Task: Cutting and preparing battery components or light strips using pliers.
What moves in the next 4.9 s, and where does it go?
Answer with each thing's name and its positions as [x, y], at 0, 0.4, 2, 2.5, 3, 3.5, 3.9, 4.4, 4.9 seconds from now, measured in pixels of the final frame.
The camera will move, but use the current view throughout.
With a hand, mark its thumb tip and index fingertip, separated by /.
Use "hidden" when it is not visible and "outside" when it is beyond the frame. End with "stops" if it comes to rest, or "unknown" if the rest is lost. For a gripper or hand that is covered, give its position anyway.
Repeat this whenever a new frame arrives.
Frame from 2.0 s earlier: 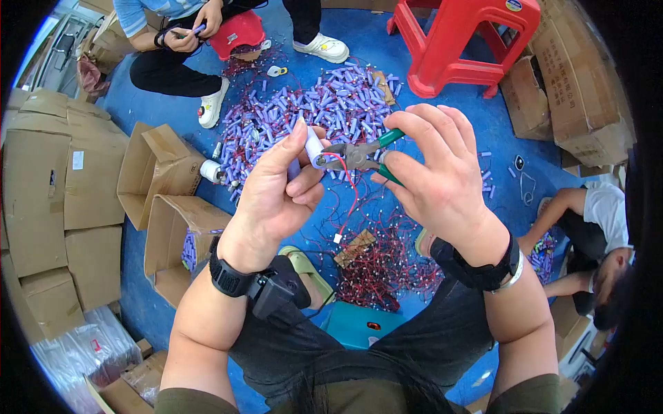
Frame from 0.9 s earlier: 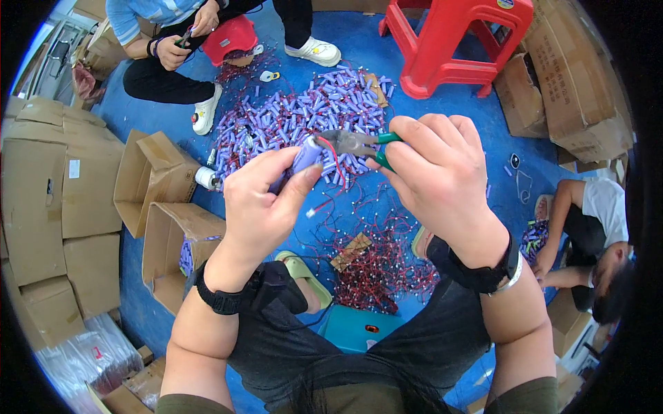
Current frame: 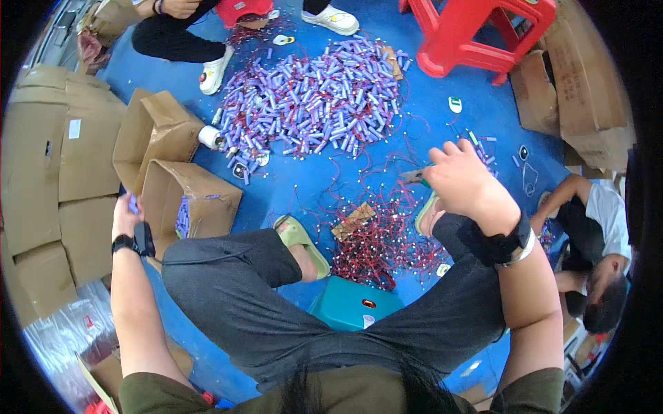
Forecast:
green-handled pliers: [418, 177] [420, 173] [387, 98] [395, 82] [373, 120] [359, 110] [367, 117] [388, 103] [361, 127]
purple battery cell: hidden hidden [259, 45] [275, 70] [309, 100] [299, 105] [317, 113] [287, 93] [304, 99]
red wire with white connector: hidden hidden hidden [272, 39] [355, 108] [351, 127] [337, 136] hidden hidden
left hand: [125, 190]/[129, 194] [199, 95]/[198, 92] [257, 34]/[273, 29] [285, 80]/[280, 67] [324, 107]/[308, 83] [314, 112]/[298, 89] [325, 126]/[319, 94] [289, 85]/[285, 74] [298, 83]/[301, 85]
right hand: [441, 189]/[438, 184] [441, 188]/[436, 176] [391, 137]/[407, 96] [400, 114]/[415, 79] [385, 160]/[397, 107] [378, 154]/[388, 103] [392, 147]/[398, 102] [395, 144]/[409, 98] [387, 163]/[390, 114]

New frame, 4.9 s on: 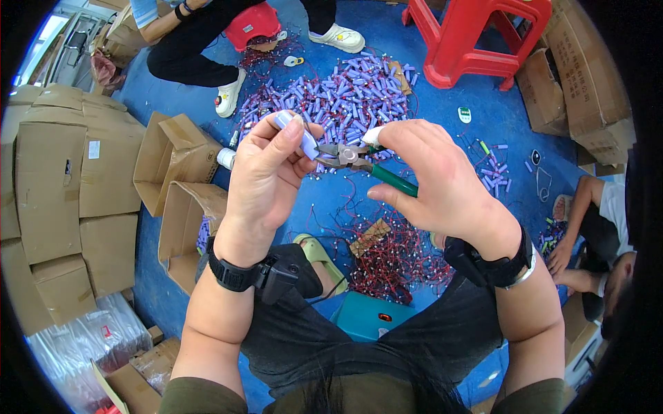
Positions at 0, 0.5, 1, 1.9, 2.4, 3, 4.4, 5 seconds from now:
green-handled pliers: [353, 156] [366, 131] [370, 113] [435, 194] [434, 194] hidden [365, 150] [364, 138]
purple battery cell: [297, 135] [322, 132] [340, 150] hidden hidden hidden hidden hidden
left hand: [290, 121]/[295, 121] [304, 130]/[314, 113] [339, 149]/[343, 155] [366, 129]/[358, 136] [349, 95]/[349, 89] [302, 166]/[302, 144] [330, 154]/[329, 127] [348, 147]/[347, 153]
right hand: [381, 187]/[379, 142] [389, 159]/[388, 128] [408, 134]/[403, 116] [459, 216]/[455, 189] [462, 209]/[456, 198] [342, 163]/[349, 132] [381, 188]/[389, 138] [397, 155]/[392, 136]

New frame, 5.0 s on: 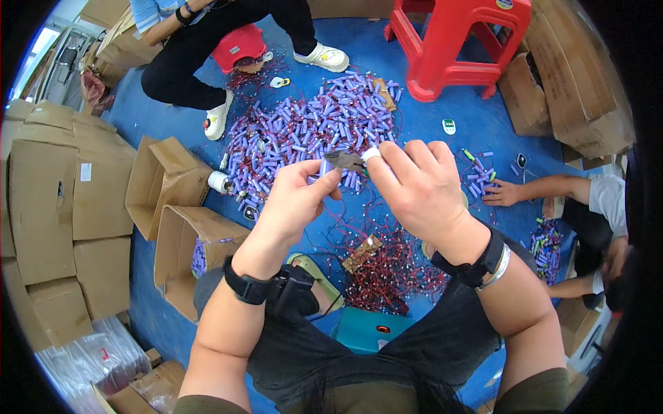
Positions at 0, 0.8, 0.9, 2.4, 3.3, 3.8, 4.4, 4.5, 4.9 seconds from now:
green-handled pliers: [352, 162] [370, 171] [371, 171] [357, 196] [362, 165] [375, 150] [410, 150] [399, 188] [418, 227]
purple battery cell: [325, 169] [330, 168] [331, 168] [302, 143] [317, 160] [328, 156] [326, 180] [278, 166] [145, 242]
red wire with white connector: hidden hidden hidden [359, 129] [370, 186] [396, 156] hidden hidden hidden
left hand: [337, 171]/[337, 176] [339, 178]/[337, 161] [339, 176]/[336, 159] [273, 138]/[290, 134] [287, 146]/[313, 154] [326, 162]/[330, 147] [316, 178]/[320, 190] [271, 171]/[278, 179] [137, 238]/[141, 239]
right hand: [384, 176]/[379, 159] [395, 197]/[396, 161] [395, 197]/[397, 161] [393, 205]/[388, 169] [391, 179]/[389, 150] [387, 180]/[397, 150] [422, 175]/[424, 157] [417, 199]/[414, 182] [430, 242]/[424, 217]

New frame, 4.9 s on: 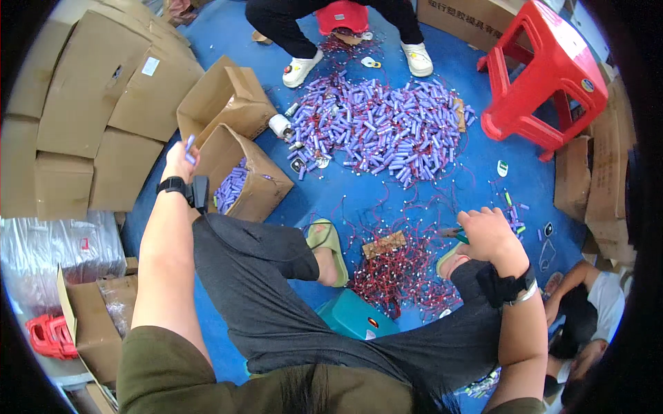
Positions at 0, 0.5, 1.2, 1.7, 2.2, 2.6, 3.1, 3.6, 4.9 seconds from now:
green-handled pliers: [458, 234] [468, 223] [483, 224] [481, 220] [459, 211] [452, 158] [435, 146] [441, 148] [440, 153]
purple battery cell: hidden hidden hidden hidden [397, 103] [407, 128] [411, 124] [418, 129] [393, 110]
left hand: [183, 141]/[187, 144] [344, 132]/[342, 128] [378, 200]/[373, 200] [413, 176]/[407, 180] [399, 87]/[396, 94] [416, 138]/[409, 125] [411, 129]/[416, 114] [411, 130]/[423, 116] [390, 89]/[393, 93]
right hand: [463, 251]/[466, 227] [478, 237]/[480, 214] [490, 249]/[497, 223] [494, 244]/[500, 223] [471, 235]/[476, 210] [449, 185]/[458, 162] [434, 176]/[443, 157] [440, 177]/[452, 159] [451, 183]/[458, 147]

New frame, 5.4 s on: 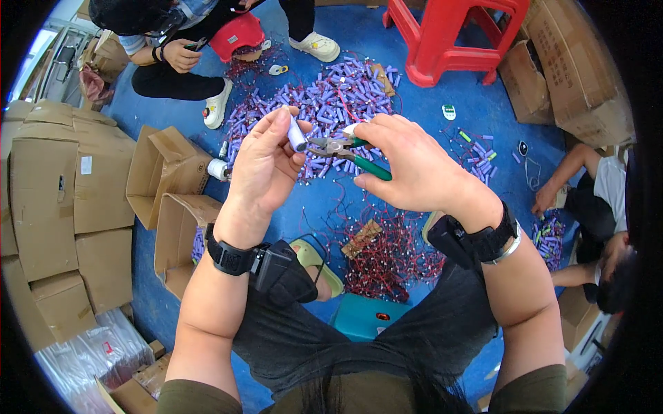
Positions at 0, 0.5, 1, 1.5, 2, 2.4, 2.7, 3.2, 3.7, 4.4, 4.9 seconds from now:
green-handled pliers: [339, 148] [341, 136] [359, 82] [414, 205] [417, 186] [382, 172] [349, 136] [330, 130] [335, 130] [344, 133] [342, 123]
purple battery cell: [295, 135] [308, 133] [330, 150] hidden hidden hidden hidden hidden hidden hidden hidden
purple battery cell: hidden hidden hidden hidden hidden [277, 102] [290, 132] [294, 126] [301, 130] [291, 121] [301, 125]
left hand: [278, 111]/[291, 112] [287, 113]/[303, 117] [328, 143]/[334, 161] [340, 153]/[335, 152] [350, 132]/[351, 138] [291, 100]/[289, 106] [302, 138]/[292, 128] [300, 136]/[291, 115] [305, 137]/[302, 114] [267, 111]/[279, 108] [278, 121]/[298, 120]
right hand: [364, 178]/[356, 137] [371, 155]/[362, 122] [394, 101]/[385, 79] [442, 212]/[436, 200] [446, 196]/[442, 183] [404, 187]/[403, 166] [367, 170]/[371, 130] [348, 160]/[353, 121] [359, 150]/[356, 119] [358, 165]/[363, 129] [370, 145]/[367, 114]

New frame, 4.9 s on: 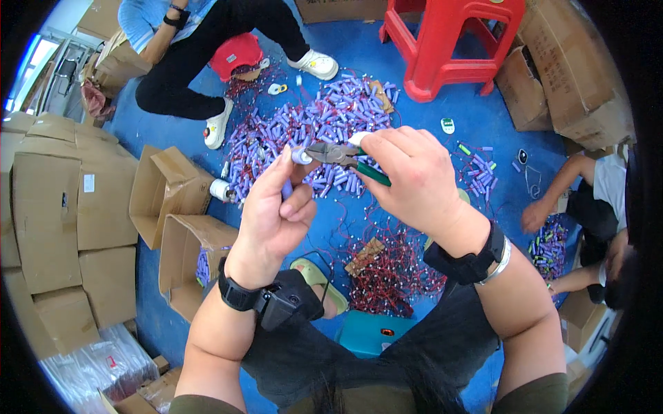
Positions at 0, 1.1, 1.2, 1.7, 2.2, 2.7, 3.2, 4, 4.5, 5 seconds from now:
green-handled pliers: [341, 155] [405, 230] [409, 215] [418, 206] [414, 211] [409, 215] [393, 213] [326, 184] [327, 182] [338, 178]
purple battery cell: [300, 156] [298, 188] hidden hidden hidden hidden hidden hidden hidden hidden
purple battery cell: hidden hidden hidden hidden hidden hidden [269, 122] [287, 172] [297, 171] [302, 173]
left hand: [278, 153]/[297, 152] [306, 164]/[306, 170] [330, 158]/[330, 161] [347, 152]/[337, 154] [311, 143]/[309, 143] [327, 148]/[324, 140] [280, 124]/[270, 126] [300, 173]/[296, 155] [311, 168]/[299, 155] [311, 173]/[303, 155]
right hand: [369, 175]/[365, 146] [436, 243]/[432, 232] [436, 220]/[433, 208] [444, 212]/[439, 200] [426, 236]/[417, 213] [439, 222]/[438, 208] [424, 222]/[418, 201] [337, 219]/[342, 179] [341, 215]/[347, 174] [349, 215]/[356, 173]

